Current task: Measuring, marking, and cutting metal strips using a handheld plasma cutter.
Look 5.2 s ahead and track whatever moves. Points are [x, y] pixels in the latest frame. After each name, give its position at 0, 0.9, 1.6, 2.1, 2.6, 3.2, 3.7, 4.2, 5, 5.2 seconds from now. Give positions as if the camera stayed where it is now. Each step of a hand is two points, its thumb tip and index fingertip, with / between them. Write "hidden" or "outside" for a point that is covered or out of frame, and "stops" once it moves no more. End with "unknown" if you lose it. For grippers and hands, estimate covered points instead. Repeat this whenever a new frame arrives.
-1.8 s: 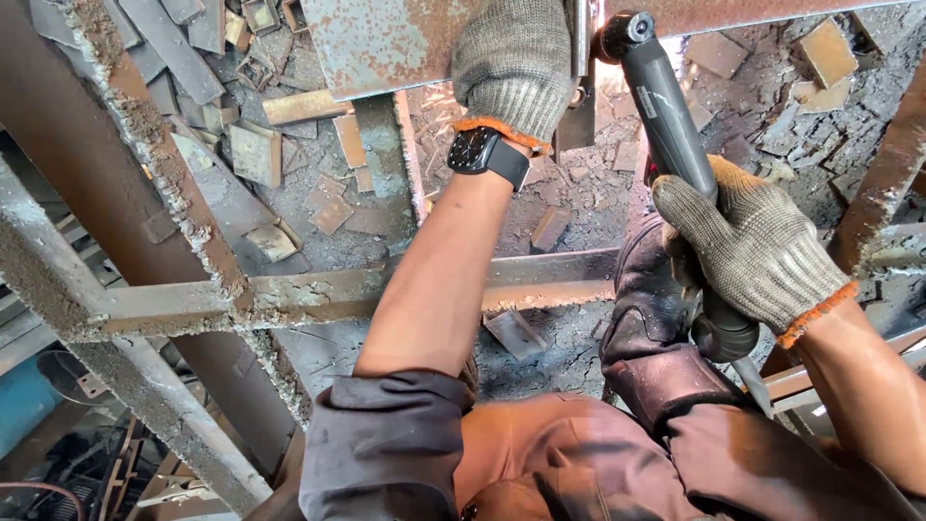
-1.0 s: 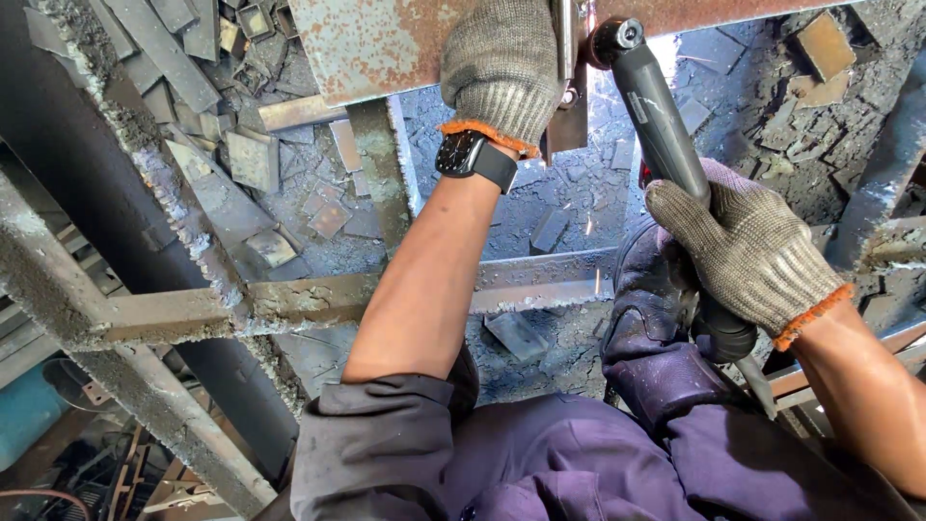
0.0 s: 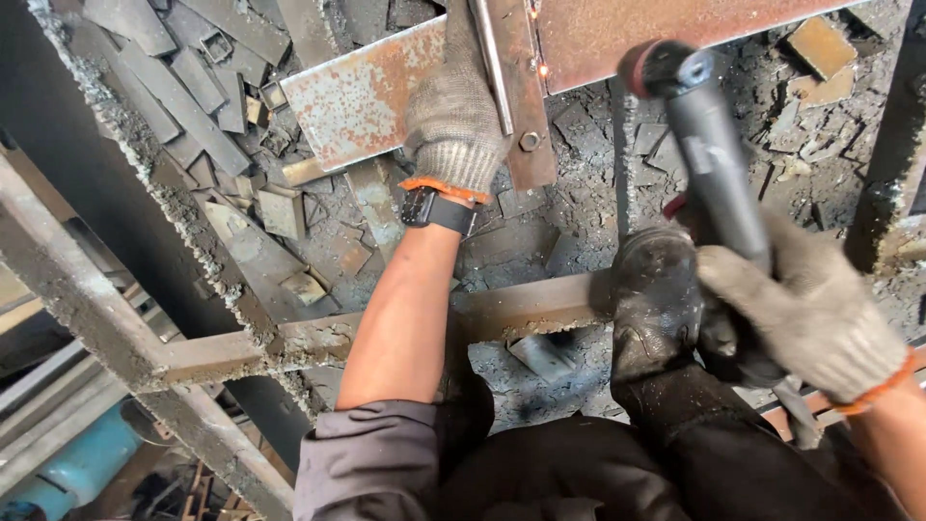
black plasma cutter torch: [719, 174] [903, 246] [812, 194] [745, 201] [563, 239] [544, 241] [557, 228] [567, 238] outside outside
rusty cutting guide with rod handle: [517, 80] [784, 11] stops
short rusty steel piece with grey patches: [398, 90] [398, 90] [388, 95] [382, 115] [392, 117] [400, 111] [403, 103] outside hidden hidden
left hand: [511, 71]/[467, 36] [533, 121]/[511, 6] [383, 152]/[390, 31] [396, 149]/[395, 37] [400, 148]/[408, 39] [410, 140]/[419, 52] [418, 133]/[419, 67] unknown
right hand: [702, 266]/[716, 238] [911, 247]/[871, 292] [762, 270]/[765, 280] [723, 271]/[716, 256] [626, 256]/[633, 242] [614, 252]/[627, 216] [616, 249]/[648, 214] [628, 268]/[641, 237] outside/[916, 216] outside

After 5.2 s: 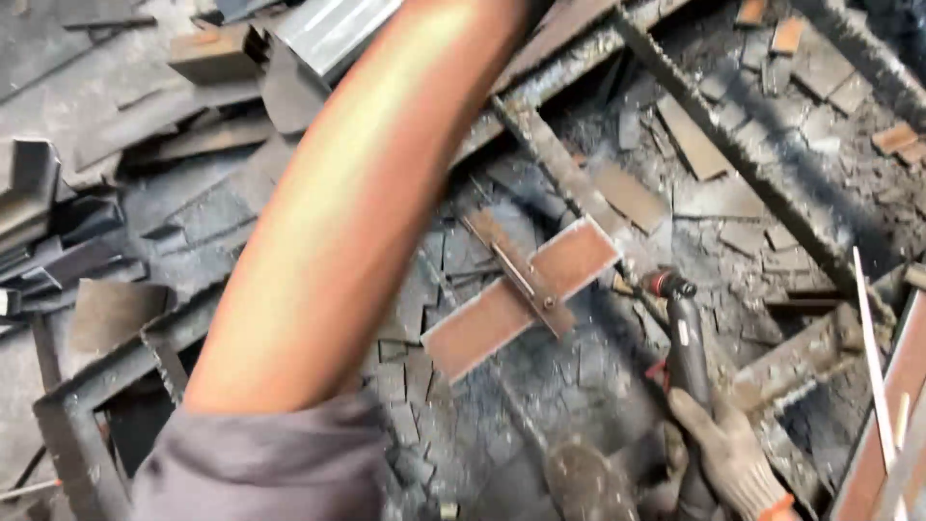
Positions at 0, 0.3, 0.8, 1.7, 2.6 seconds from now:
black plasma cutter torch: [687, 352] [726, 350] [837, 299] [648, 298] [648, 298]
rusty cutting guide with rod handle: [518, 272] [518, 272] [518, 272] [518, 272] [637, 235]
rusty red steel strip: [521, 300] [521, 300] [526, 324] [516, 297] [516, 297]
left hand: [578, 11]/[533, 31] [408, 301]/[373, 277] [503, 360]/[469, 335] [588, 399]/[572, 378] [557, 395]/[539, 352]
right hand: [674, 406]/[679, 390] [694, 374]/[699, 373] [805, 308]/[799, 321] [624, 280]/[642, 261] [655, 235]/[653, 242]

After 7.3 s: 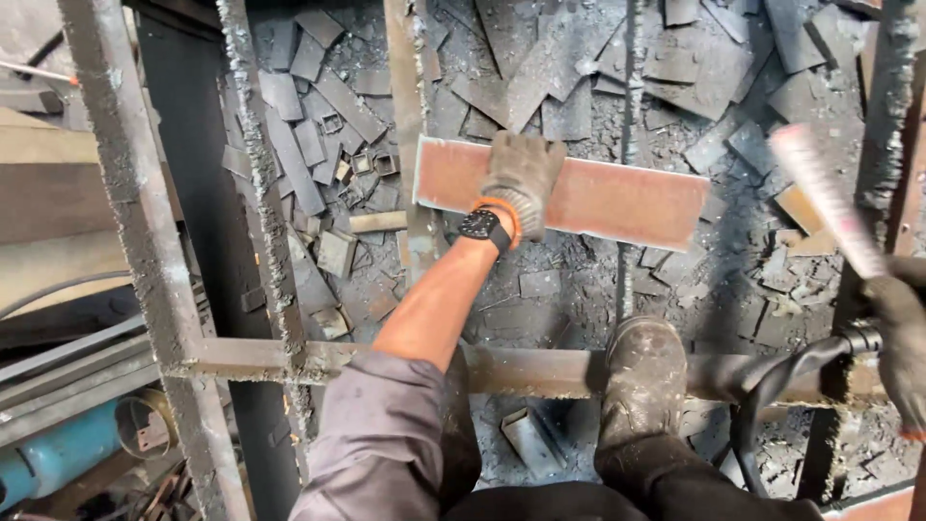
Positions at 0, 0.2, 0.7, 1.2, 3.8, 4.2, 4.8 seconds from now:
rusty red steel strip: [561, 194] [563, 200] [580, 200] stops
white measuring tape strip: [832, 205] [716, 187] [606, 197] [641, 196] [619, 211] [610, 210] [611, 190]
left hand: [542, 193]/[555, 149] [536, 233]/[550, 160] [563, 282]/[582, 262] [511, 202]/[521, 178] [440, 219]/[398, 213] [451, 215]/[425, 211] [441, 208]/[427, 210]
right hand: [858, 284]/[849, 292] [785, 229]/[784, 218] [586, 209]/[609, 197] [552, 208]/[566, 194] unknown

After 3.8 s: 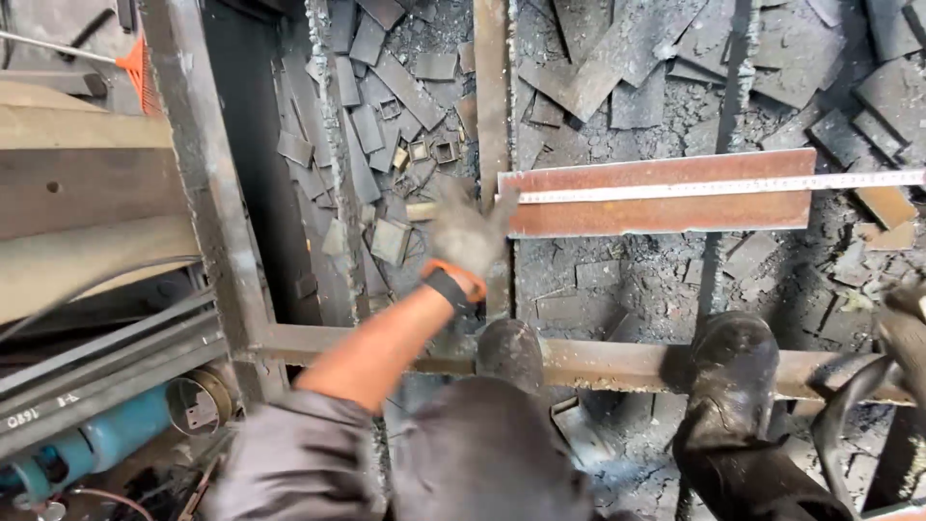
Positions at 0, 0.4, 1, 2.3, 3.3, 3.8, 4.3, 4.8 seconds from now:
white measuring tape strip: [716, 187] [704, 184] [704, 159] [775, 124] [779, 117] [776, 117] [774, 126] [783, 63]
white chalk stick: hidden hidden [725, 204] [723, 173] [707, 196] [719, 172] [736, 203] hidden
left hand: [511, 195]/[460, 188] [523, 190]/[491, 186] [512, 183]/[492, 185] [520, 181]/[501, 181] [523, 180]/[503, 182] [524, 180]/[503, 179] [530, 179]/[505, 175] [567, 215]/[558, 222]

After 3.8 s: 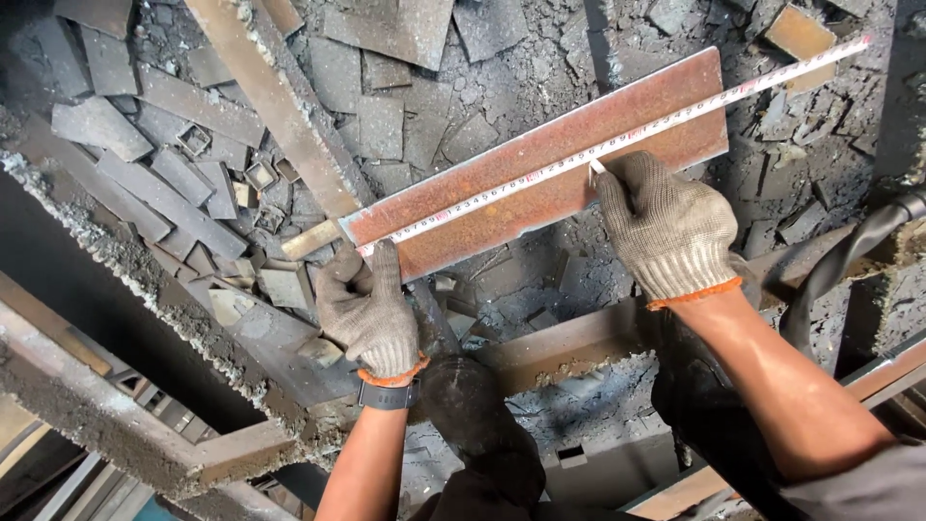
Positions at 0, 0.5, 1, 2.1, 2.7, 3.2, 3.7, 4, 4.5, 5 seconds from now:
white measuring tape strip: [619, 142] [621, 149] [606, 59] outside outside stops
white chalk stick: [598, 168] [630, 192] hidden hidden hidden hidden [663, 344] [646, 312] [732, 211] [747, 110]
steel try square: hidden hidden hidden outside hidden hidden [582, 237] [585, 233] [588, 237] [590, 230]
left hand: [385, 248]/[362, 255] [391, 246]/[361, 251] [432, 308]/[426, 316] [797, 202]/[776, 194] [872, 89]/[828, 73] outside [568, 74]/[535, 22] [585, 61]/[548, 30] [585, 88]/[553, 13] [583, 76]/[551, 13]
right hand: [598, 174]/[617, 180] [645, 213]/[673, 232] [743, 271]/[726, 220] outside outside unknown

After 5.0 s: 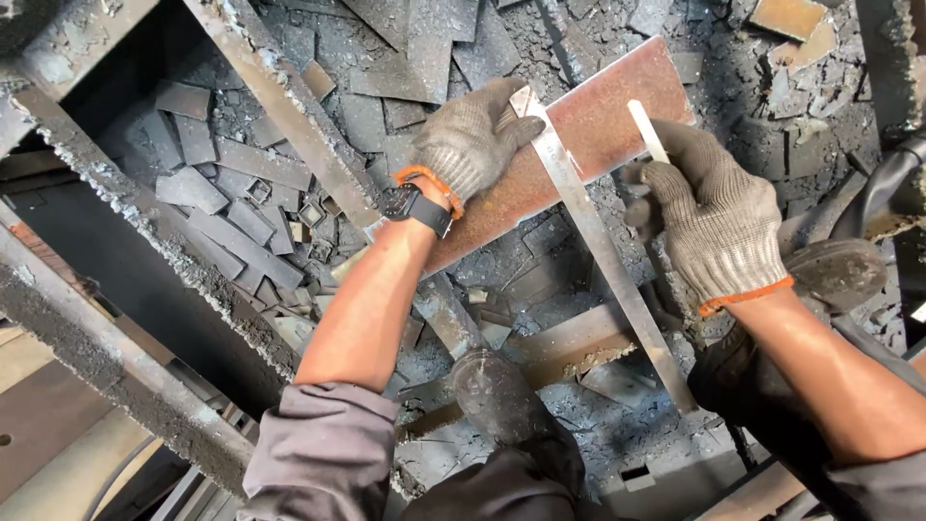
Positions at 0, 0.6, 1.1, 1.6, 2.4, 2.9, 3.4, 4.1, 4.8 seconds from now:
white chalk stick: [647, 132] [588, 118] [555, 113] [536, 114] [655, 246] [857, 224] outside outside outside
steel try square: [593, 234] [589, 233] [588, 230] [586, 235] [596, 239] [823, 47] outside outside outside
left hand: [542, 123]/[517, 84] [536, 119]/[511, 76] [529, 123]/[504, 79] [527, 123]/[502, 80] [528, 125]/[499, 94] outside outside [442, 60]/[425, 73] [604, 92]/[577, 82]
right hand: [650, 164]/[644, 134] [600, 144]/[604, 100] [571, 147]/[573, 111] [555, 154]/[558, 124] [687, 259]/[686, 243] [870, 246]/[829, 236] outside outside outside

